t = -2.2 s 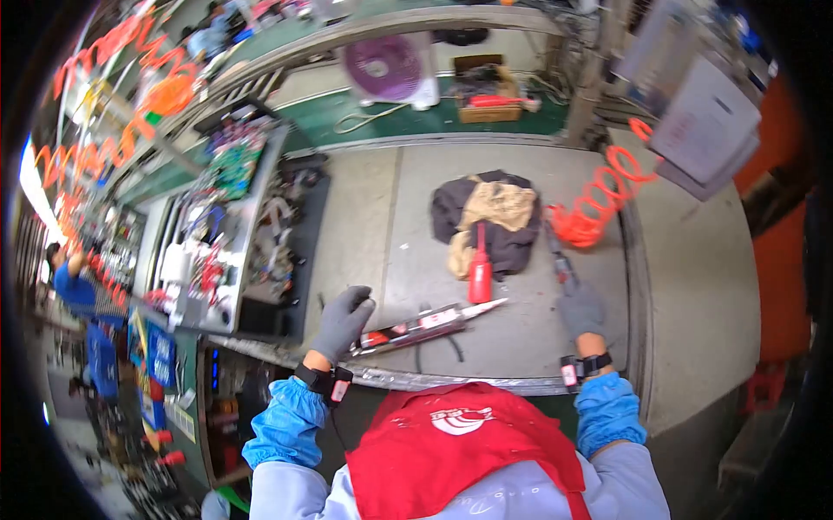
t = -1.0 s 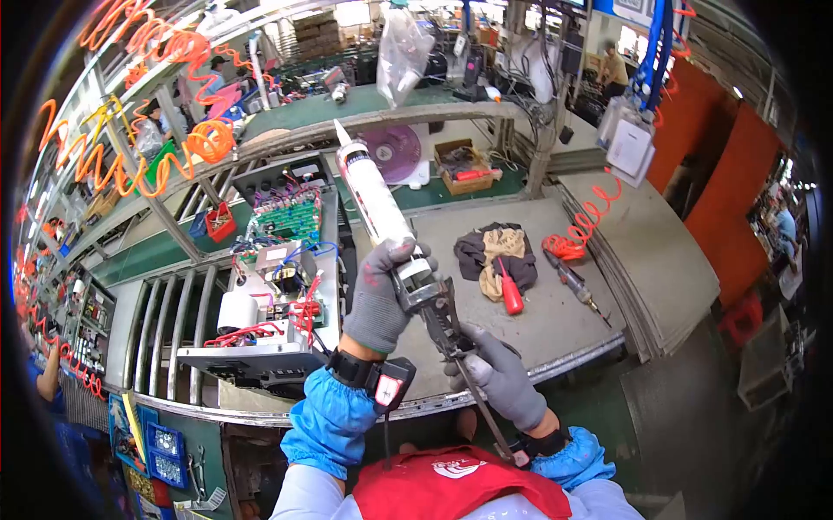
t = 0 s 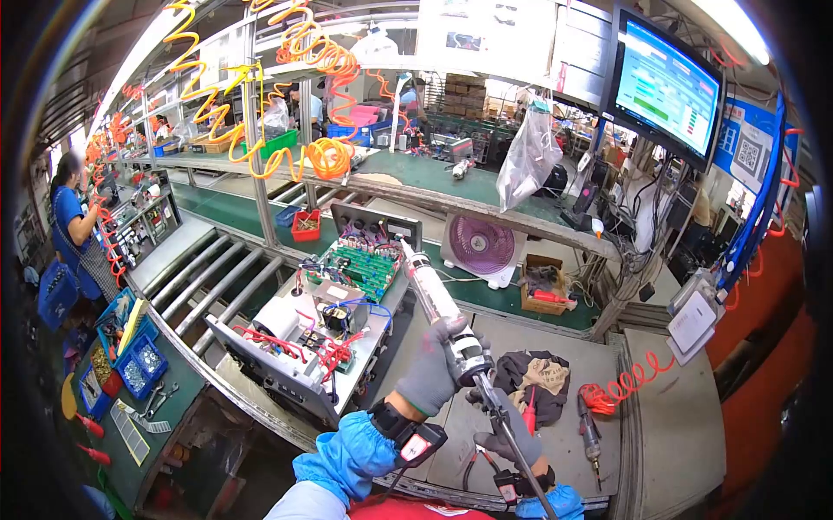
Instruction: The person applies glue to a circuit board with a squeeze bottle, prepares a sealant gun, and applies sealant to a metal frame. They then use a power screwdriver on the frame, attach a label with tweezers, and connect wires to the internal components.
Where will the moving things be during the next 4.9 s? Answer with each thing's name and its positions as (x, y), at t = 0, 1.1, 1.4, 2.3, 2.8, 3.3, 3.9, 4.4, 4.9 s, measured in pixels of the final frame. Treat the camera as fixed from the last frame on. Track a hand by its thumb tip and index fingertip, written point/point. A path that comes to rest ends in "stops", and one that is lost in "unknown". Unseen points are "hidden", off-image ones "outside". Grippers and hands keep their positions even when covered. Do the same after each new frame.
sealant gun with white cartridge: (458, 341) (438, 302) (436, 299) (436, 298) (440, 301) (448, 309) (451, 312) stops
left hand: (458, 320)/(473, 330) (434, 279)/(442, 283) (433, 275)/(440, 279) (432, 272)/(442, 279) (435, 274)/(446, 281) (445, 282)/(455, 291) (448, 288)/(461, 297) (449, 292)/(461, 301) (447, 293)/(455, 302)
right hand: (471, 440)/(477, 398) (447, 384)/(447, 359) (446, 378)/(445, 357) (443, 374)/(447, 362) (444, 377)/(447, 368) (446, 386)/(451, 377) stops

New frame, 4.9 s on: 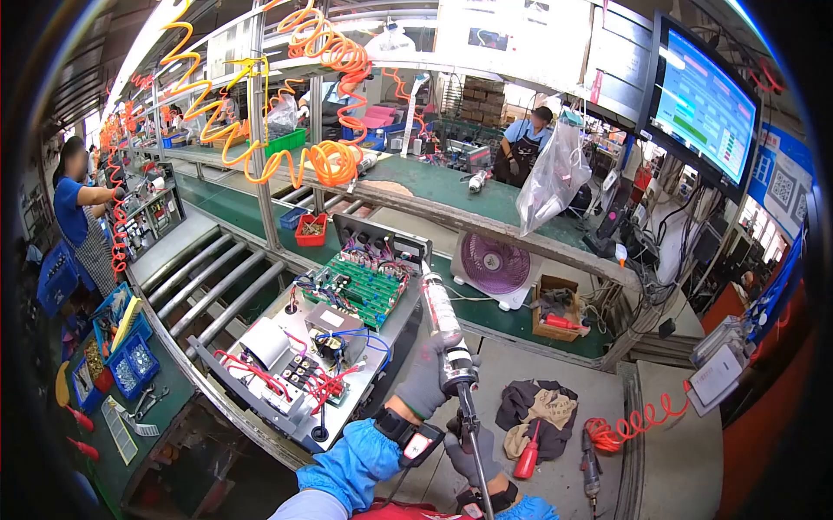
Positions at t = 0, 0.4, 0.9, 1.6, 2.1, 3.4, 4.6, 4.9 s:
sealant gun with white cartridge: (453, 354) (451, 351) (448, 334) (455, 336) (468, 349) (466, 354) (587, 472) (573, 469)
left hand: (455, 333)/(463, 342) (453, 334)/(459, 339) (447, 316)/(452, 321) (454, 316)/(461, 323) (469, 328)/(472, 335) (468, 335)/(470, 343) (555, 500)/(551, 494) (439, 492)/(437, 476)
right hand: (446, 436)/(452, 426) (444, 432)/(451, 416) (447, 416)/(450, 407) (456, 418)/(459, 414) (463, 429)/(465, 424) (458, 432)/(462, 428) outside (568, 509)/(553, 519)

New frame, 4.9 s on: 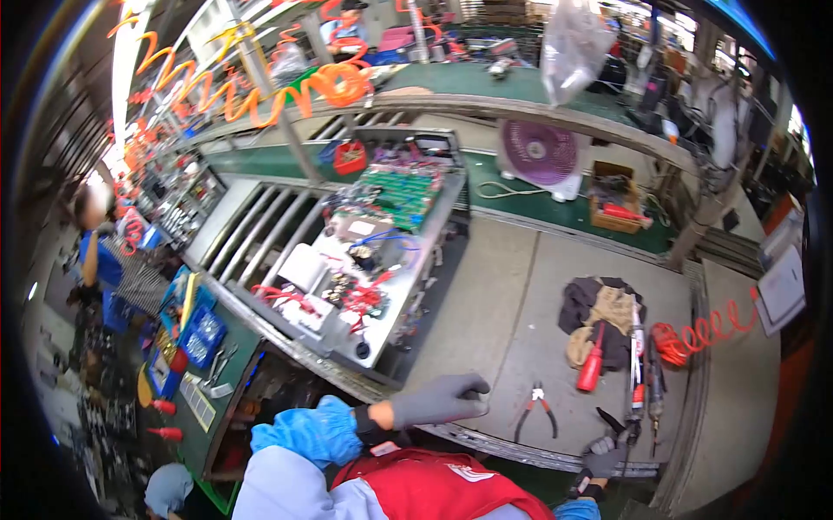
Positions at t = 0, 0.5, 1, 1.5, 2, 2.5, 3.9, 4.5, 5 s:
metal chassis with circuit boards: (371, 253) (386, 263) (402, 254) (435, 266) (429, 267) (445, 256) (437, 266) stops
orange and black cutting pliers: (536, 407) (536, 407) (536, 407) (536, 407) (536, 407) (536, 407) (410, 370) (411, 363) (416, 363)
left hand: (483, 408)/(485, 389) (226, 274)/(248, 278) (262, 327)/(273, 315) (331, 305)/(337, 291) (319, 196)/(313, 177) (297, 232)/(295, 219) (422, 363)/(430, 366) stops
right hand: (629, 432)/(613, 442) (491, 406)/(502, 391) (333, 337)/(348, 326) (433, 321)/(462, 308) (344, 356)/(373, 330) (516, 323)/(546, 299) (412, 389)/(393, 371) (412, 375)/(392, 358) (416, 374)/(396, 358)

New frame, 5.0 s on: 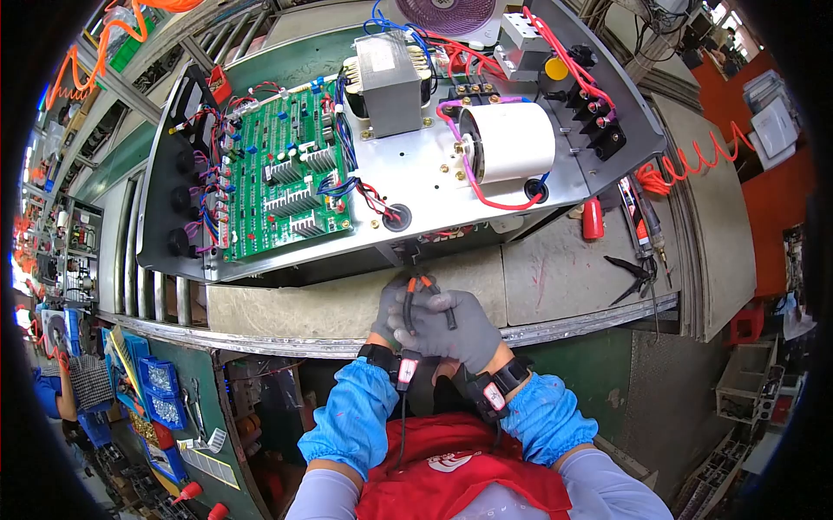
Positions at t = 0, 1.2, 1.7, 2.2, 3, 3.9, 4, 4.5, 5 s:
metal chassis with circuit boards: (393, 153) (393, 153) (396, 154) (392, 168) (386, 217) stops
orange and black cutting pliers: (423, 289) (560, 271) (565, 266) stops
red squeeze bottle: (592, 218) (592, 218) (592, 208) (643, 282) (522, 303) (530, 293) (534, 294) (526, 305) (521, 291)
left hand: (415, 277)/(424, 284) (148, 319)/(141, 297) (152, 184)/(162, 171) (161, 186)/(163, 159) (167, 248)/(163, 224) (188, 265)/(177, 235) (190, 268)/(179, 236) (192, 278)/(178, 243) (197, 280)/(182, 242)
right hand: (439, 304)/(400, 297) (563, 300)/(583, 275) (588, 220)/(599, 214) (648, 304)/(654, 288) (516, 319)/(548, 308) (526, 308)/(554, 295) (530, 308)/(558, 296) (525, 320)/(554, 304) (519, 309)/(549, 288)

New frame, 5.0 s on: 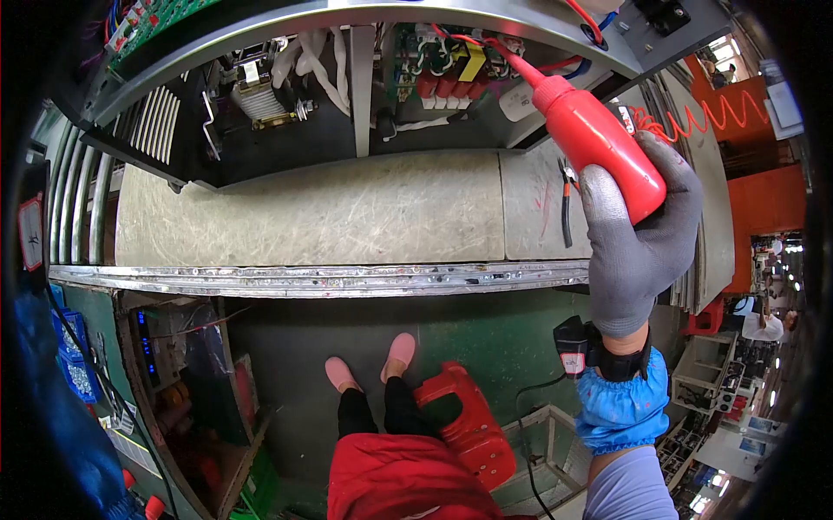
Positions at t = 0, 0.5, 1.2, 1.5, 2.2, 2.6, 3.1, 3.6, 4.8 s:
red squeeze bottle: (595, 143) (603, 140) (601, 150) (604, 150) (553, 131) (566, 139) (528, 263) (318, 161) (195, 146)
right hand: (593, 173)/(644, 135) (591, 174)/(638, 138) (581, 179)/(636, 147) (584, 185)/(638, 150) (541, 167)/(596, 114) (556, 173)/(610, 126) (526, 314)/(599, 252) (332, 184)/(348, 140) (217, 166)/(213, 119)

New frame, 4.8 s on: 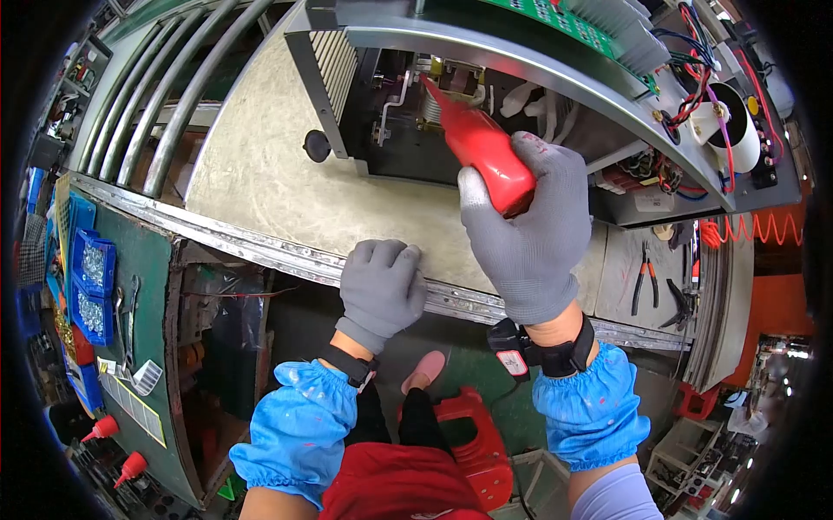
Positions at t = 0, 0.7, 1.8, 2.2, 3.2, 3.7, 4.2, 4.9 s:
metal chassis with circuit boards: (560, 104) (560, 104) (560, 104) (560, 104) (560, 104) (560, 104) (560, 104) (574, 37)
red squeeze bottle: (484, 153) (454, 195) (525, 252) (634, 322) (676, 254) (683, 266) stops
right hand: (471, 176)/(516, 139) (453, 220)/(487, 178) (521, 280)/(562, 248) (646, 334)/(638, 329) (667, 264)/(680, 260) (636, 298)/(660, 284) (739, 213)/(722, 203) (780, 123)/(748, 111)

